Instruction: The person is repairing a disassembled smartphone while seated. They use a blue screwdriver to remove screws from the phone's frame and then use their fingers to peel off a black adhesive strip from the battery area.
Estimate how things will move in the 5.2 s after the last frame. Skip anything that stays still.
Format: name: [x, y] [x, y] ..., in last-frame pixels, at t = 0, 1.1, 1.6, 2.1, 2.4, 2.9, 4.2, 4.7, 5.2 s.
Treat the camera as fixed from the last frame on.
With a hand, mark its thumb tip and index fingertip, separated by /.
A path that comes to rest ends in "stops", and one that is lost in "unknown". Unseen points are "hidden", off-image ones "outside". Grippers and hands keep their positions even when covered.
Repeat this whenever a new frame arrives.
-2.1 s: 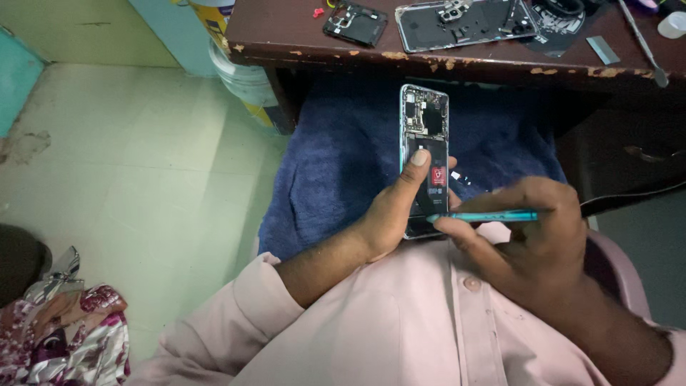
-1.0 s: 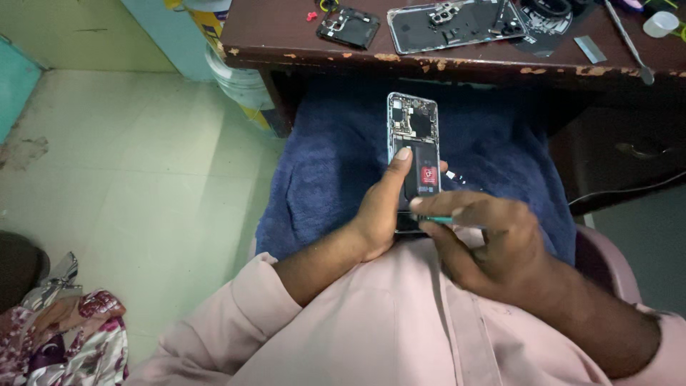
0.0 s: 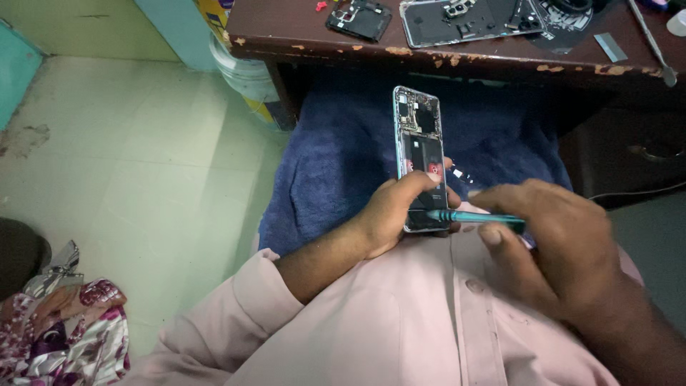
blue precision screwdriver: [469, 218] [469, 214] [471, 213] [472, 211] [475, 209] [530, 189] [447, 202] [458, 200] [456, 200]
left hand: [429, 175]/[449, 165] [427, 179]/[448, 164] [426, 180]/[449, 165] [426, 180]/[447, 167] [426, 176]/[446, 166] [419, 155]/[447, 165] [409, 152]/[443, 156] [397, 150]/[438, 154] [400, 151]/[438, 155]
right hand: [484, 225]/[481, 196] [474, 231]/[477, 193] [480, 225]/[481, 186] [479, 223]/[483, 187] [478, 225]/[483, 188] [515, 187]/[506, 160] [415, 224]/[420, 209] [420, 216]/[419, 210] [418, 217]/[423, 216]

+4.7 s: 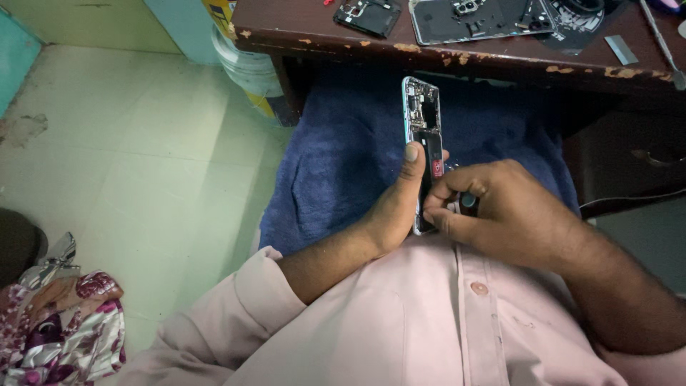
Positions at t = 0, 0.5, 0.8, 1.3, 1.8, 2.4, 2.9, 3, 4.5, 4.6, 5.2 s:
opened smartphone with exposed battery: [427, 155] [426, 155] [412, 150] [401, 143] [400, 149] [406, 151] [405, 151] [405, 151] [406, 147] stops
blue precision screwdriver: [467, 202] [465, 202] [463, 202] [458, 204] [454, 218] hidden hidden hidden hidden hidden hidden
left hand: [406, 149]/[446, 155] [409, 151]/[444, 156] [413, 152]/[433, 159] [420, 155]/[404, 122] [405, 150]/[412, 141] [406, 149]/[421, 158] [406, 147]/[427, 149] [404, 146]/[426, 147] [384, 137]/[429, 147] stops
right hand: [428, 217]/[427, 211] [426, 218]/[431, 217] [425, 219]/[435, 213] [421, 215]/[431, 205] [416, 217]/[426, 210] [417, 223]/[429, 211] [418, 217]/[426, 209] [417, 218]/[426, 209] outside outside outside

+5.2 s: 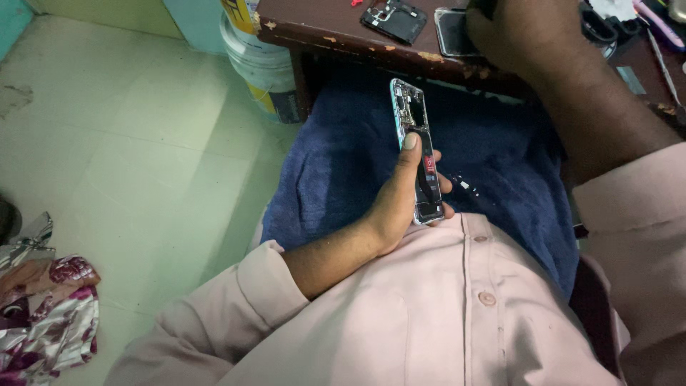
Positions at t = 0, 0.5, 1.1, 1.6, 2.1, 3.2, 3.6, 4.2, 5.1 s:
opened smartphone with exposed battery: [419, 152] [414, 152] [431, 146] [442, 152] [442, 153] stops
blue precision screwdriver: hidden [525, 82] [543, 193] [530, 207] [518, 214] [498, 230] [491, 222] [481, 217] [482, 221]
left hand: [405, 143]/[437, 157] [405, 141]/[438, 146] [420, 131]/[467, 149] [440, 148]/[474, 161] [441, 153]/[471, 166] [445, 156]/[475, 168] [447, 156]/[476, 169] [432, 150]/[471, 168] [438, 158]/[474, 169]
right hand: [478, 9]/[489, 5] [489, 75]/[494, 71] [513, 228]/[539, 151] [489, 224]/[569, 171] [484, 225]/[548, 193] [476, 234]/[521, 230] [449, 225]/[494, 216] [457, 231]/[500, 200] [459, 230]/[516, 201]

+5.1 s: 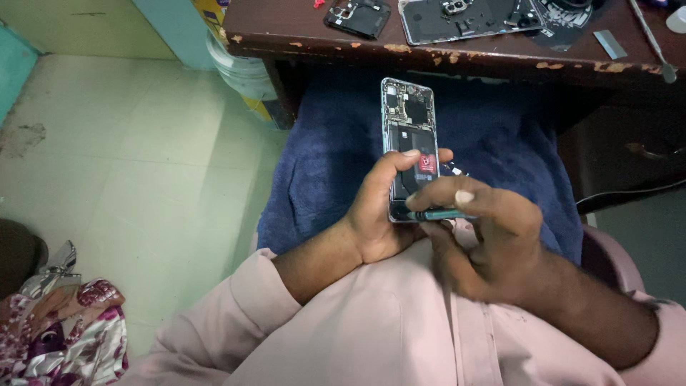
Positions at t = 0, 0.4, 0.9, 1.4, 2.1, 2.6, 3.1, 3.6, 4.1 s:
blue precision screwdriver: [444, 214] [453, 217] [446, 221] [450, 221] [462, 212] [455, 199] [506, 184] [443, 222] [426, 229]
left hand: [407, 152]/[447, 158] [412, 157]/[448, 159] [413, 162]/[448, 161] [415, 161]/[447, 160] [415, 160]/[447, 158] [417, 162]/[448, 159] [416, 162]/[448, 159] [420, 163]/[427, 155] [419, 157]/[430, 182]
right hand: [429, 224]/[465, 193] [479, 220]/[460, 177] [460, 235]/[452, 204] [452, 246]/[452, 206] [444, 226]/[477, 166] [428, 229]/[475, 160] [477, 210]/[509, 136] [428, 231]/[413, 213] [416, 235]/[411, 213]

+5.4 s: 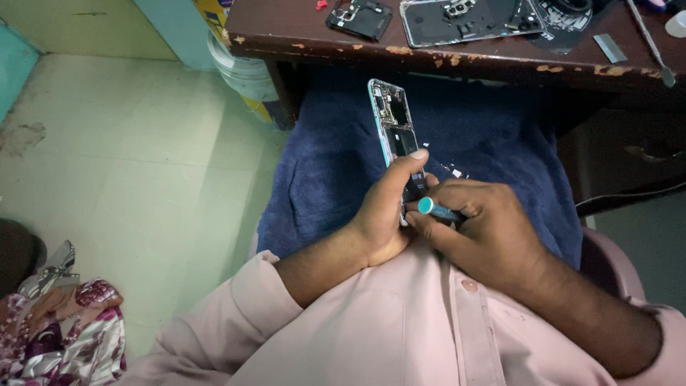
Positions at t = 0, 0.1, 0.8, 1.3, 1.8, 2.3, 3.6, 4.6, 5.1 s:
blue precision screwdriver: [444, 212] [441, 212] [421, 222] [416, 231] [414, 233] [408, 244] [471, 8] [584, 16] [646, 21]
left hand: [416, 155]/[429, 180] [418, 153]/[430, 181] [412, 151]/[424, 163] [407, 149]/[424, 159] [413, 150]/[429, 161] [415, 154]/[434, 164] [406, 146]/[426, 161] [410, 144]/[433, 160] [411, 143]/[433, 158]
right hand: [416, 220]/[416, 216] [417, 221]/[420, 219] [412, 228]/[412, 212] [407, 234]/[408, 208] [407, 238]/[411, 213] [408, 250]/[410, 224] [468, 21]/outside [624, 26]/[637, 19] [604, 89]/[615, 57]

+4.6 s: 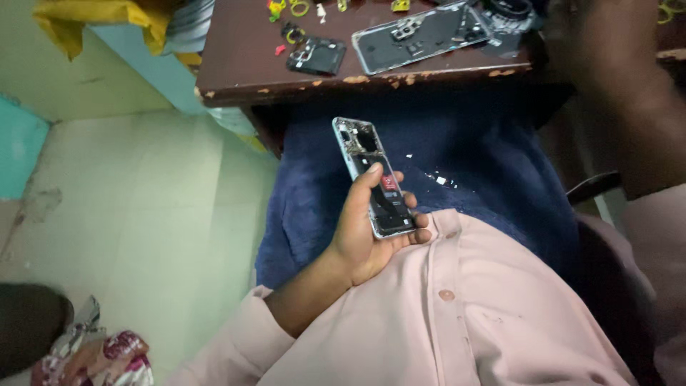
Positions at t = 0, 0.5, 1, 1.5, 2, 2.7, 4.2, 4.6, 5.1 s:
blue precision screwdriver: [512, 22] [571, 16] stops
thin flat metal blade: hidden hidden [618, 51] [451, 193] [446, 197] [444, 198] [437, 203] [436, 199] [442, 203]
left hand: [371, 167]/[399, 177] [372, 167]/[399, 175] [377, 169]/[402, 176] [391, 193]/[410, 155] [395, 204]/[401, 147] [400, 207]/[402, 147] [410, 215]/[411, 160] [404, 212]/[406, 156] [395, 211]/[406, 153]
right hand: [561, 19]/[572, 10] [551, 82]/[552, 52] [593, 60]/[596, 51] [465, 193]/[457, 179] [456, 201]/[446, 186] [451, 205]/[442, 193] [444, 213]/[447, 201] [447, 205]/[438, 198] [453, 205]/[438, 199]

